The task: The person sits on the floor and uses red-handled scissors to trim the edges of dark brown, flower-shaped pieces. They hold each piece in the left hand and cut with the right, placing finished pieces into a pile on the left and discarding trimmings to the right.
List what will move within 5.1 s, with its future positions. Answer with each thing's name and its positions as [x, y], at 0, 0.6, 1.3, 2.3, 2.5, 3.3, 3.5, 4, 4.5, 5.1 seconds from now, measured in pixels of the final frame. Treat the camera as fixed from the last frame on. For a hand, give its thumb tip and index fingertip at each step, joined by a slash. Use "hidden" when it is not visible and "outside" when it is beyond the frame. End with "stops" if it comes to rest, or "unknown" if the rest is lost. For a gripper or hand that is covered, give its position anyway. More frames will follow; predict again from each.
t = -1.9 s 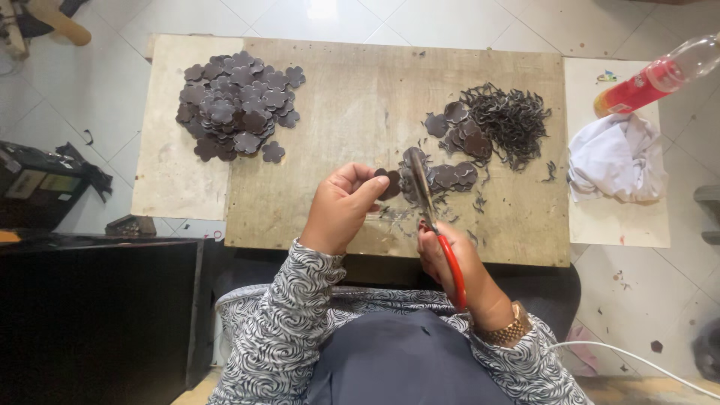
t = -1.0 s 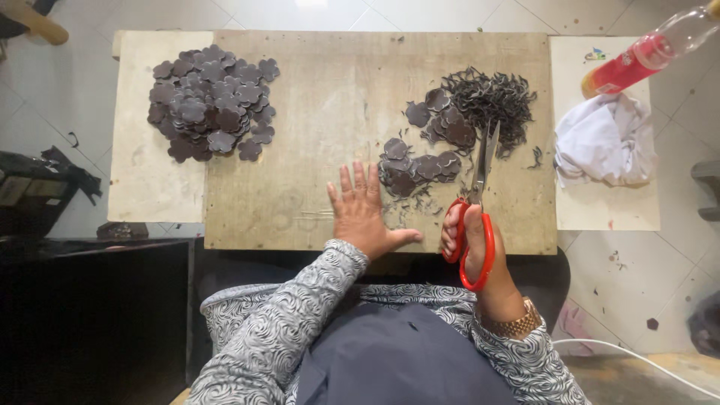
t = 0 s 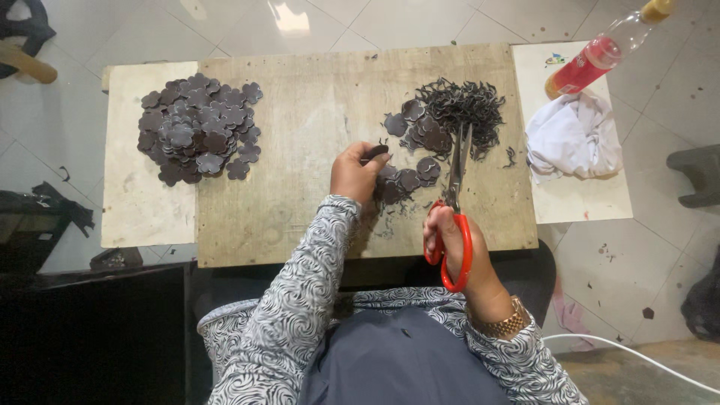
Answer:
red-handled scissors: [452, 205] [388, 195] [374, 217] [419, 220] [419, 217] [425, 215] [422, 213] [354, 243] [339, 245] [341, 241]
dark brown flower-shaped piece: [375, 152] [342, 203] [337, 187] [359, 224] [361, 221] [366, 219] [361, 218] [327, 198] [321, 202] [320, 203]
left hand: [387, 157]/[381, 153] [338, 214]/[334, 161] [322, 187]/[331, 184] [320, 220]/[295, 181] [305, 223]/[311, 188] [306, 204]/[312, 171] [343, 224]/[344, 198] [312, 206]/[314, 198] [308, 207]/[305, 207] [309, 207]/[301, 210]
right hand: [449, 209]/[429, 228] [354, 205]/[371, 198] [349, 231]/[350, 227] [366, 234]/[380, 224] [370, 228]/[385, 220] [380, 220]/[392, 215] [376, 221]/[387, 216] [330, 261]/[333, 245] [325, 256]/[320, 251] [331, 253]/[328, 256]

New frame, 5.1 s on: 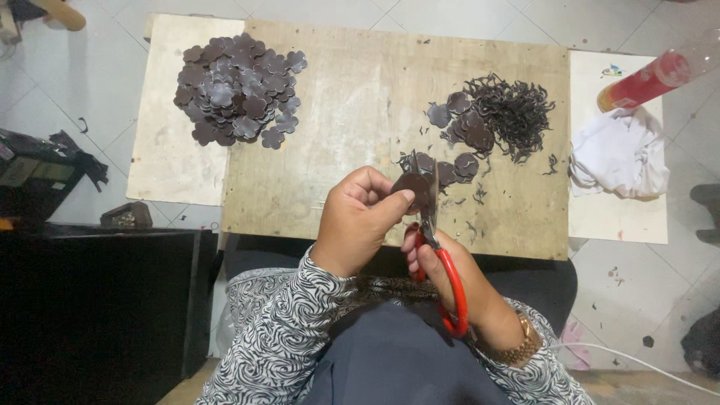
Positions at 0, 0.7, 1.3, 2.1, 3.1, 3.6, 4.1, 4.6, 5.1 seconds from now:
dark brown flower-shaped piece: [411, 192] [410, 192] [405, 192] [411, 198] [412, 208] [415, 209] [419, 211] stops
left hand: [407, 195]/[396, 197] [405, 195]/[396, 197] [403, 192]/[393, 195] [407, 201]/[400, 198] [410, 212]/[406, 208] [413, 210]/[413, 207] [416, 217]/[416, 217] stops
right hand: [422, 250]/[407, 251] [431, 249]/[416, 260] [427, 251]/[418, 264] [423, 256]/[408, 261] [428, 265]/[401, 254] [430, 259]/[402, 252] [438, 260]/[409, 260] [429, 255]/[409, 259] [430, 253]/[410, 257]

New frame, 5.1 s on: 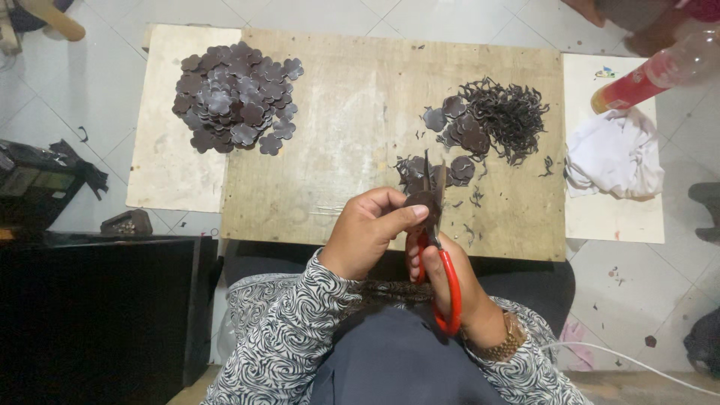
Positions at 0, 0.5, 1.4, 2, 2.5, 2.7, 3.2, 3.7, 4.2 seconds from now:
dark brown flower-shaped piece: [422, 208] [424, 210] [410, 203] [399, 195] [387, 179] [390, 189] [393, 199] [393, 200] [403, 196]
left hand: [418, 211]/[417, 217] [414, 204]/[421, 210] [405, 197]/[408, 202] [401, 198]/[400, 200] [388, 184]/[389, 183] [392, 185]/[396, 189] [396, 196]/[395, 202] [396, 196]/[397, 201] [403, 198]/[411, 199]
right hand: [430, 248]/[411, 254] [431, 248]/[415, 257] [427, 248]/[414, 260] [422, 246]/[417, 265] [421, 238]/[417, 257] [411, 250]/[405, 254] [412, 254]/[406, 259] [415, 250]/[413, 263] [424, 248]/[416, 263]

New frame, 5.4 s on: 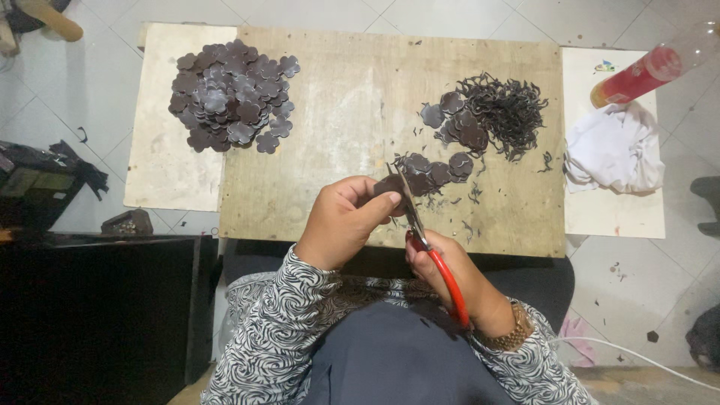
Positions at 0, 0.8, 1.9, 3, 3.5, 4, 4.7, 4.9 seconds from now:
dark brown flower-shaped piece: [389, 194] [391, 196] [391, 196] [399, 203] stops
right hand: [416, 255]/[412, 263] [417, 260]/[408, 265] [417, 258]/[403, 265] [425, 255]/[400, 254] [432, 255]/[400, 254] [434, 253]/[398, 254] [425, 254]/[396, 255] [425, 254]/[396, 250]

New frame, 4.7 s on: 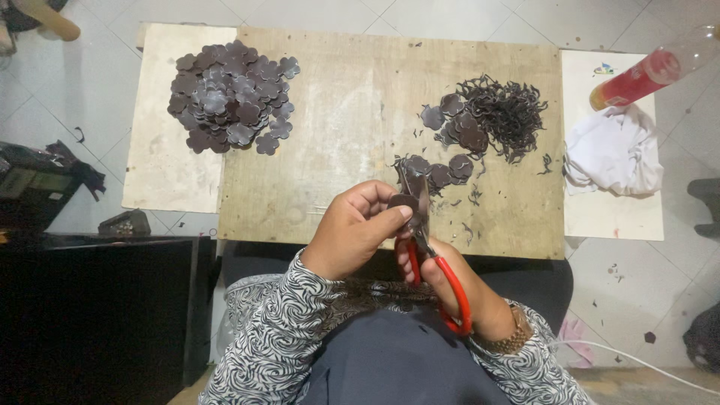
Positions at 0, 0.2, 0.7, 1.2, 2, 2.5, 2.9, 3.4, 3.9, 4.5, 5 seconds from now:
dark brown flower-shaped piece: [403, 208] [402, 209] [404, 212] [412, 212] [406, 210] [400, 208] [395, 205] [389, 198] [386, 201] [391, 203] [392, 203]
left hand: [403, 210]/[404, 211] [405, 210]/[406, 213] [406, 211]/[406, 214] [410, 213]/[407, 217] [403, 208]/[400, 210] [399, 205]/[396, 208] [395, 201]/[394, 204] [387, 194]/[387, 196] [391, 198]/[390, 207] [395, 202]/[394, 211] [397, 200]/[396, 209]
right hand: [428, 260]/[398, 259] [427, 260]/[398, 254] [428, 261]/[400, 255] [424, 257]/[405, 258] [422, 258]/[409, 263] [419, 254]/[411, 264] [417, 253]/[410, 265] [420, 243]/[413, 265] [415, 256]/[397, 258] stops

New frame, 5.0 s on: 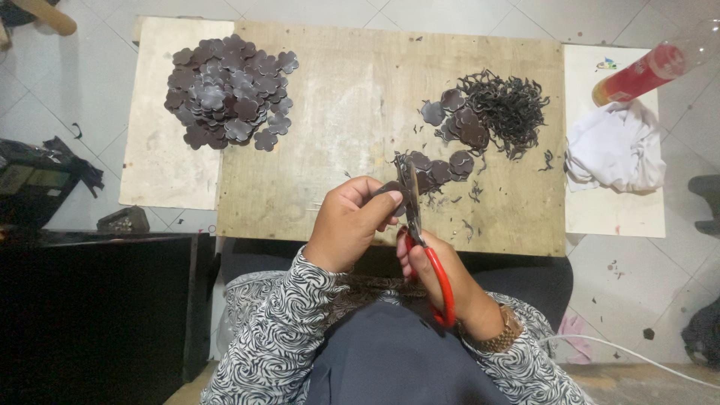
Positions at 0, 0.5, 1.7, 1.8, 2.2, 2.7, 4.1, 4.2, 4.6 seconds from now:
left hand: [395, 195]/[394, 204] [396, 195]/[395, 204] [386, 200]/[384, 208] [386, 199]/[385, 206] [400, 199]/[409, 195] [400, 202]/[406, 204] [392, 200]/[394, 207] stops

